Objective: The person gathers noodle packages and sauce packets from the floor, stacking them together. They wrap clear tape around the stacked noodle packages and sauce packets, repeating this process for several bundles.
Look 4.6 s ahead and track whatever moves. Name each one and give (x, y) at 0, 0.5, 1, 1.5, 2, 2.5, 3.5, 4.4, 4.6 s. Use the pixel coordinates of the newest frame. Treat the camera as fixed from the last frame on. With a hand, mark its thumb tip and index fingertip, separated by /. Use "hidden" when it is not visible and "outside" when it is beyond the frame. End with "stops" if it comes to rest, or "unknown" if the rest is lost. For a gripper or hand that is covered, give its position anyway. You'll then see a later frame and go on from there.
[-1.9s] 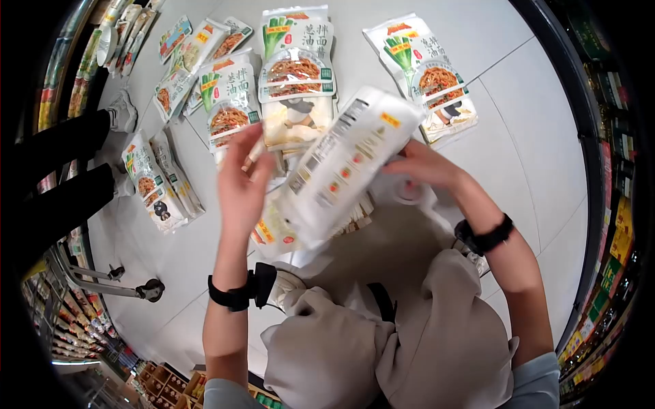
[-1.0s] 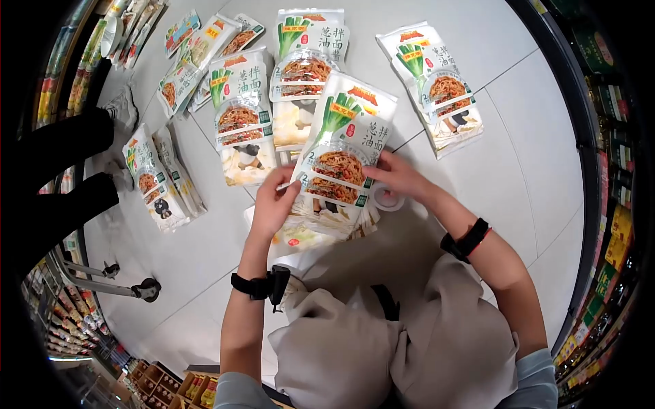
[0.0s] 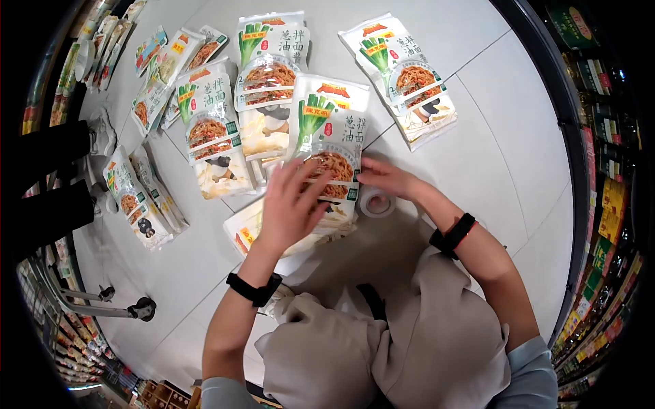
taped noodle and sauce bundle: (329, 153) (323, 154) (319, 152) (407, 79) (419, 71) stops
clear tape roll: (377, 201) (380, 199) (368, 198) (479, 97) (482, 111) (445, 158) (486, 266) (388, 230) (372, 229)
white noodle package: (169, 70) (169, 70) (169, 70) (169, 70) (169, 70) (169, 70) (177, 71) (270, 200) (296, 208)
scallion sauce packet: (149, 103) (149, 103) (149, 103) (149, 103) (149, 103) (149, 103) (154, 100) (226, 238) (262, 238)
left hand: (321, 197)/(323, 166) (339, 200)/(353, 182) (297, 180)/(286, 159) (384, 110)/(377, 101) (267, 180)/(269, 170) (265, 227)/(249, 198) (146, 113)/(154, 114) (223, 267)/(224, 237) (259, 261)/(259, 240)
right hand: (358, 171)/(351, 163) (360, 171)/(350, 171) (341, 178)/(336, 161) (440, 83)/(433, 79) (456, 81)/(465, 68) (451, 118)/(441, 129) (495, 224)/(486, 228) (369, 196)/(368, 183) (352, 203)/(356, 187)

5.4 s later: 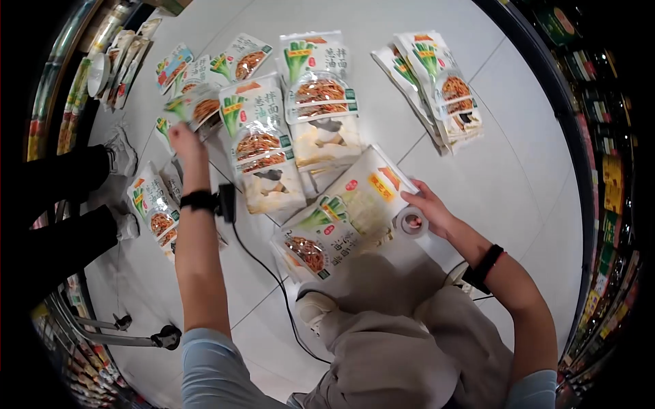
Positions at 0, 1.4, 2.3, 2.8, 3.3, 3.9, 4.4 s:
clear tape roll: (411, 222) (478, 230) (415, 243) (426, 253) hidden hidden hidden
white noodle package: (350, 213) (364, 185) (361, 183) (379, 202) (401, 211) (469, 211) (521, 212)
scallion sauce packet: (319, 240) (373, 228) (369, 228) (384, 249) (404, 256) hidden hidden
bunch of scallion sauce packets: (194, 106) (436, 213) (438, 206) stops
left hand: (183, 120)/(183, 124) (341, 191)/(340, 179) (353, 206)/(354, 202) (363, 216)/(364, 211) (363, 246)/(367, 228) (348, 237)/(354, 246) (470, 261)/(470, 261)
right hand: (405, 189)/(404, 182) (461, 214)/(458, 208) (396, 229)/(404, 227) (402, 238)/(391, 224) (426, 255)/(412, 236) (464, 267)/(441, 237) (485, 249)/(465, 242)

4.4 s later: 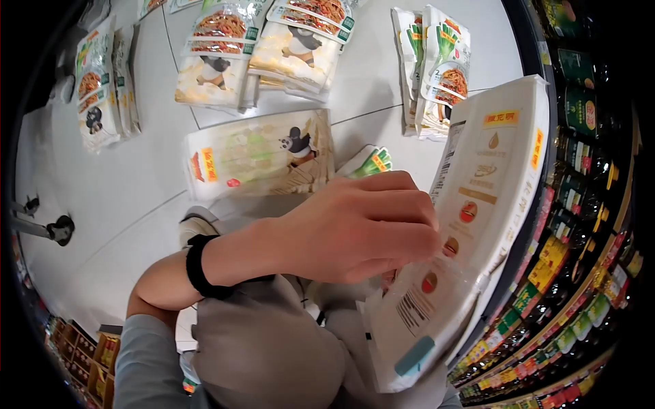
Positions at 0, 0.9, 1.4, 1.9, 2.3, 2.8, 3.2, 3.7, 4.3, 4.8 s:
clear tape roll: hidden (367, 270) (343, 250) (322, 233) (309, 221) (353, 247) (407, 232) (487, 204) (488, 214) (534, 263)
white noodle package: (471, 230) (446, 212) (304, 211) (353, 149) (314, 132) (348, 156) (417, 196) (373, 187) (418, 260) (333, 129)
scallion sauce packet: hidden hidden (366, 296) (357, 184) (273, 167) (312, 171) (384, 222) (359, 203) (330, 183) (299, 162)
strip of clear tape: (461, 268) (380, 217) (389, 85) (186, 150) (256, 203) (416, 300) (474, 224) (474, 206) (441, 218) (509, 218)
left hand: (420, 250)/(420, 250) (364, 206)/(364, 196) (345, 64)/(360, 52) (146, 118)/(143, 135) (242, 248)/(235, 247) (357, 346)/(348, 335) (362, 48)/(359, 21) (337, 212)/(351, 168) (327, 224)/(381, 207) (288, 165)/(287, 144)
right hand: (418, 248)/(399, 231) (430, 260)/(404, 264) (404, 271)/(379, 255) (370, 191)/(349, 174) (294, 190)/(290, 174) (344, 198)/(330, 219) (443, 235)/(443, 245) (487, 145)/(474, 153) (497, 187)/(488, 198) (562, 247)/(549, 252)

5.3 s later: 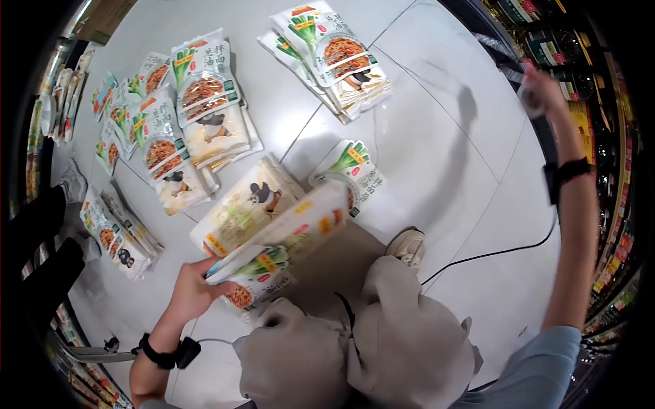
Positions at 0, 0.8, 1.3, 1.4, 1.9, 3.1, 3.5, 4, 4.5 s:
clear tape roll: (533, 98) (628, 178) (441, 157) (401, 166) hidden (309, 158) (312, 227) (314, 225) (314, 218)
white noodle package: (281, 233) (247, 202) (259, 195) (261, 191) (259, 185) (241, 209) (258, 203) (255, 207) (255, 209)
scallion sauce packet: (256, 278) (243, 248) (262, 233) (262, 230) (268, 210) (244, 238) (259, 231) (263, 238) (265, 238)
bunch of scallion sauce packets: (349, 176) (349, 176) (349, 176) (349, 176) (344, 200) (243, 196) (257, 188) (254, 195) (253, 199)
strip of clear tape: (496, 51) (580, 132) (448, 121) (440, 134) stops
left hand: (236, 284)/(234, 261) (227, 259)/(227, 248) (250, 249)/(237, 239) (252, 246)/(230, 234) (257, 228)/(262, 200) (224, 194)/(224, 172) (239, 188)/(225, 178) (234, 202)/(223, 209) (234, 216)/(225, 215)
right hand: (529, 75)/(525, 75) (632, 152)/(623, 147) (431, 157)/(435, 136) (396, 168)/(406, 153) (361, 178)/(370, 164) (272, 157)/(285, 156) (287, 203)/(293, 203) (287, 204)/(291, 202) (288, 202)/(291, 197)

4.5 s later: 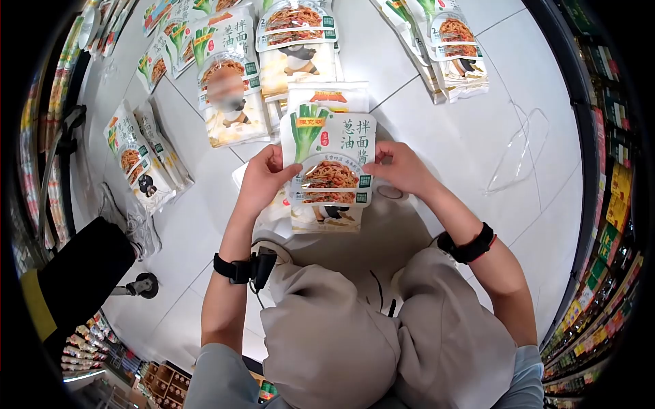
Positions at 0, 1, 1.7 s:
clear tape roll: (389, 191) (402, 185) (401, 186)
left hand: (299, 164)/(288, 162) (375, 179)/(367, 174) (320, 145)/(326, 147)
right hand: (366, 166)/(369, 162) (410, 148)/(389, 103) (390, 147)/(379, 131)

